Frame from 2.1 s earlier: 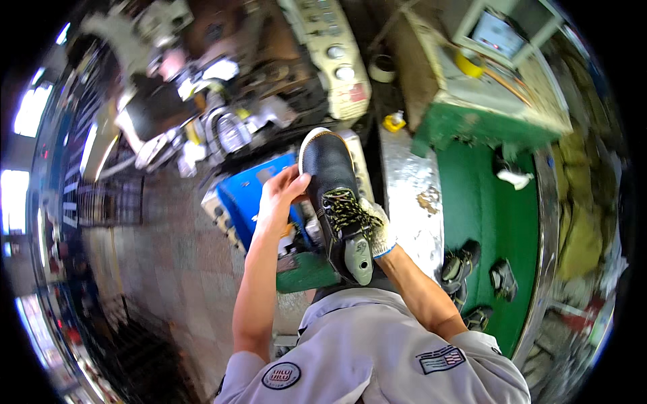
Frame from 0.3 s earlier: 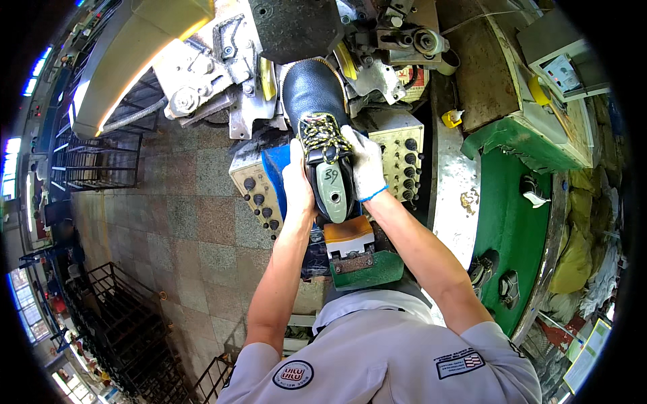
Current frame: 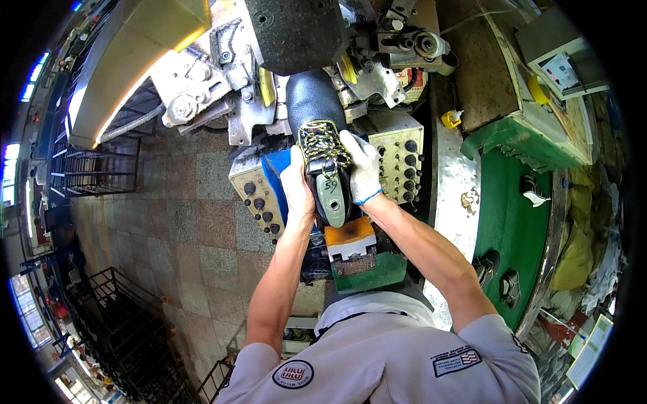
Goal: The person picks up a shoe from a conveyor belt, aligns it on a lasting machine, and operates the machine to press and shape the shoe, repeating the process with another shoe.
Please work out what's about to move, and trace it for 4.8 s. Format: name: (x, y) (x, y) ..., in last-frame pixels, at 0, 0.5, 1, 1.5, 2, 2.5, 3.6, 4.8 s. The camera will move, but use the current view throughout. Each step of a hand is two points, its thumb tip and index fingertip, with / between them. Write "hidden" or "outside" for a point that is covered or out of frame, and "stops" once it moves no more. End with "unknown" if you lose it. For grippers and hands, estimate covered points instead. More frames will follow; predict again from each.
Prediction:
black shoe with yellow laces on a last: (320, 147) (322, 161) (322, 161) (322, 161) (322, 161) (322, 161) hidden hidden
black shoe with yellow laces on a last: hidden hidden (335, 198) (312, 201) (397, 241) (400, 258) (426, 248) (489, 291)
left hand: (291, 148)/(319, 146) (306, 189)/(298, 187) (342, 222)/(315, 214) (312, 286)/(267, 273) (461, 229)/(458, 224) (473, 256)/(470, 244) (514, 266)/(510, 251) (407, 239)/(401, 228)
right hand: (341, 137)/(333, 137) (394, 150)/(382, 144) (444, 206)/(441, 195) (308, 276)/(312, 230) (444, 281)/(434, 235) (465, 269)/(450, 252) (498, 268)/(491, 245) (527, 189)/(523, 206)

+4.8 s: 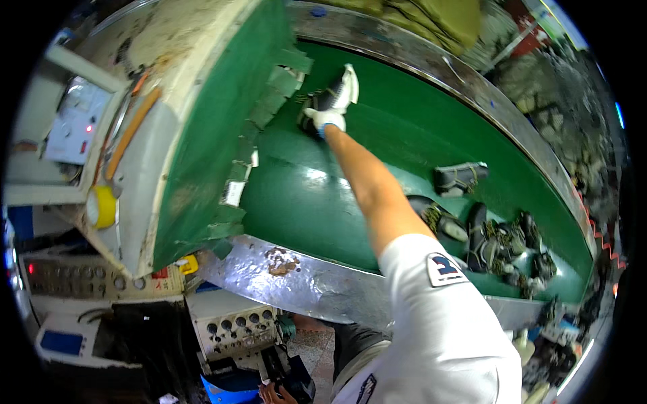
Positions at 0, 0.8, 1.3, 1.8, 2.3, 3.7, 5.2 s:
black shoe with yellow laces on a last: (329, 101) outside outside outside outside outside outside
left hand: (281, 385)/(272, 382) (209, 398)/(209, 392) outside outside outside outside outside
right hand: (309, 110)/(339, 111) (238, 395)/(228, 381) outside outside outside outside outside

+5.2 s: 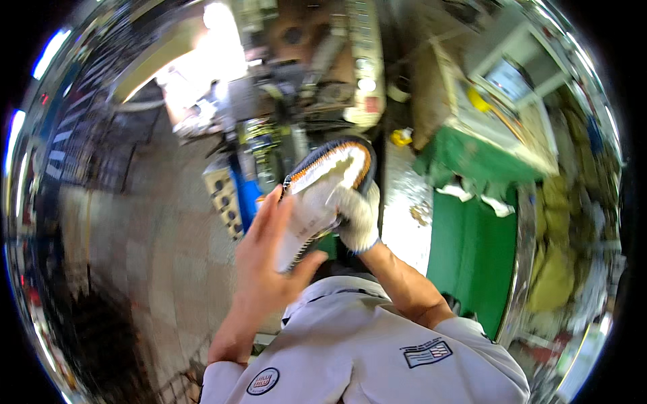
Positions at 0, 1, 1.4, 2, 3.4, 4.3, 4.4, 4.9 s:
black shoe with yellow laces on a last: (321, 197) (459, 274) (459, 274) (459, 274) (459, 274) hidden hidden hidden
black shoe with yellow laces on a last: (263, 149) (376, 202) (446, 281) (436, 278) (450, 275) stops
black shoe with yellow laces on a last: (455, 190) (455, 190) (455, 190) (455, 190) (440, 183) (272, 145) stops
left hand: (302, 241)/(273, 195) (378, 210)/(382, 206) (423, 219)/(418, 223) (461, 265)/(459, 258) (346, 197)/(343, 191) (253, 146)/(251, 140) (254, 150)/(264, 146) (251, 146)/(273, 148)
right hand: (335, 194)/(328, 177) (436, 215)/(406, 202) (481, 279)/(475, 257) (471, 288)/(468, 259) (447, 201)/(429, 188) (292, 133)/(287, 132) (291, 133)/(287, 131) (291, 131)/(282, 134)

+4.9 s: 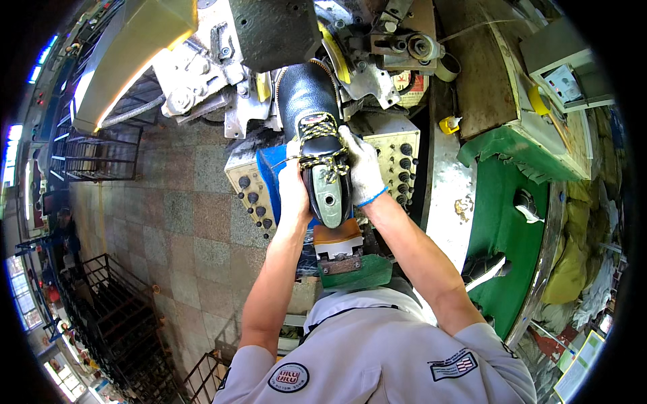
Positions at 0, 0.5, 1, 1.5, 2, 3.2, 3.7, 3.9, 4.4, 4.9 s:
black shoe with yellow laces on a last: (316, 144) (315, 143) (318, 149) (333, 146) hidden (301, 164) hidden hidden hidden hidden
black shoe with yellow laces on a last: (527, 206) (527, 206) (527, 206) (527, 206) (527, 206) (421, 200) (333, 169) (318, 152) (311, 149) (312, 147)
left hand: (288, 148)/(315, 147) (291, 149)/(313, 144) (288, 150)/(309, 147) (336, 175)/(298, 156) (278, 176)/(261, 168) (294, 201)/(277, 174) (292, 145)/(285, 128) (277, 138)/(266, 123) (278, 143)/(308, 145) (283, 142)/(311, 143)
right hand: (343, 130)/(328, 129) (342, 135)/(325, 141) (338, 130)/(323, 138) (465, 206)/(457, 206) (512, 214)/(506, 219) (437, 200)/(412, 187) (358, 161)/(344, 146) (342, 142)/(333, 127) (335, 138)/(330, 130) (334, 140)/(329, 136)

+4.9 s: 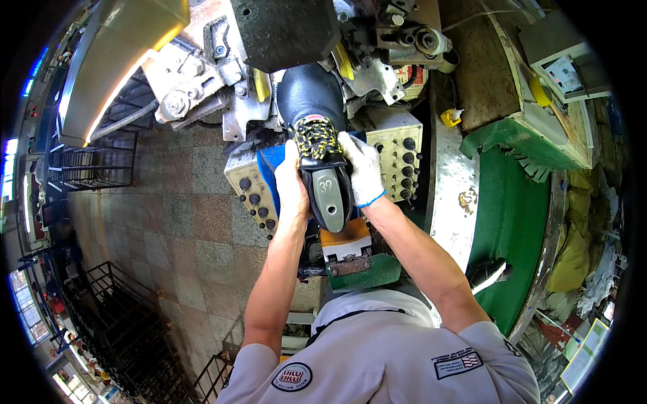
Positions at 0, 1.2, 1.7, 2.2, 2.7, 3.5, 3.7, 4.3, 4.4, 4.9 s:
black shoe with yellow laces on a last: hidden hidden (272, 271) (467, 259) (494, 281) hidden hidden hidden hidden hidden
black shoe with yellow laces on a last: (317, 147) (320, 177) (320, 177) (320, 177) (290, 162) (434, 248) (479, 260) (479, 257) (483, 257) (492, 238)
left hand: (286, 142)/(315, 142) (329, 245)/(310, 224) (278, 318)/(276, 282) (470, 247)/(458, 215) (321, 179)/(258, 175) (405, 300)/(450, 270) (437, 251)/(424, 225) (508, 235)/(497, 228) (516, 241)/(503, 233) (451, 213)/(443, 195)
right hand: (339, 139)/(333, 134) (449, 201)/(440, 189) (419, 235)/(392, 200) (496, 238)/(475, 212) (512, 259)/(501, 256) (485, 208)/(477, 184) (525, 250)/(503, 218) (515, 262)/(513, 226) (518, 262)/(516, 221) (518, 212)/(508, 215)

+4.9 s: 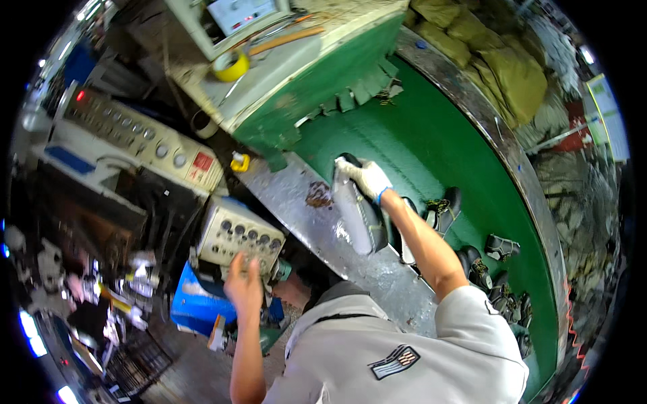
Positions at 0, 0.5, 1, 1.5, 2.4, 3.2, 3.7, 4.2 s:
black shoe with yellow laces on a last: (359, 205) (384, 194) stops
black shoe with yellow laces on a last: hidden (391, 91) (372, 92) (364, 98) (208, 316) (161, 314) (157, 311) (158, 308)
left hand: (255, 263)/(243, 255) (222, 327)/(218, 325) (220, 320)/(219, 315) (223, 325)/(221, 319) (177, 305)/(182, 304) (150, 311)/(152, 304) (155, 307)/(147, 299) (155, 305)/(155, 294)
right hand: (341, 168)/(348, 173) (360, 120)/(363, 122) (382, 89)/(384, 78) (369, 107)/(371, 97) (203, 288)/(204, 291) (153, 293)/(157, 294) (149, 286)/(153, 288) (149, 288)/(155, 289)

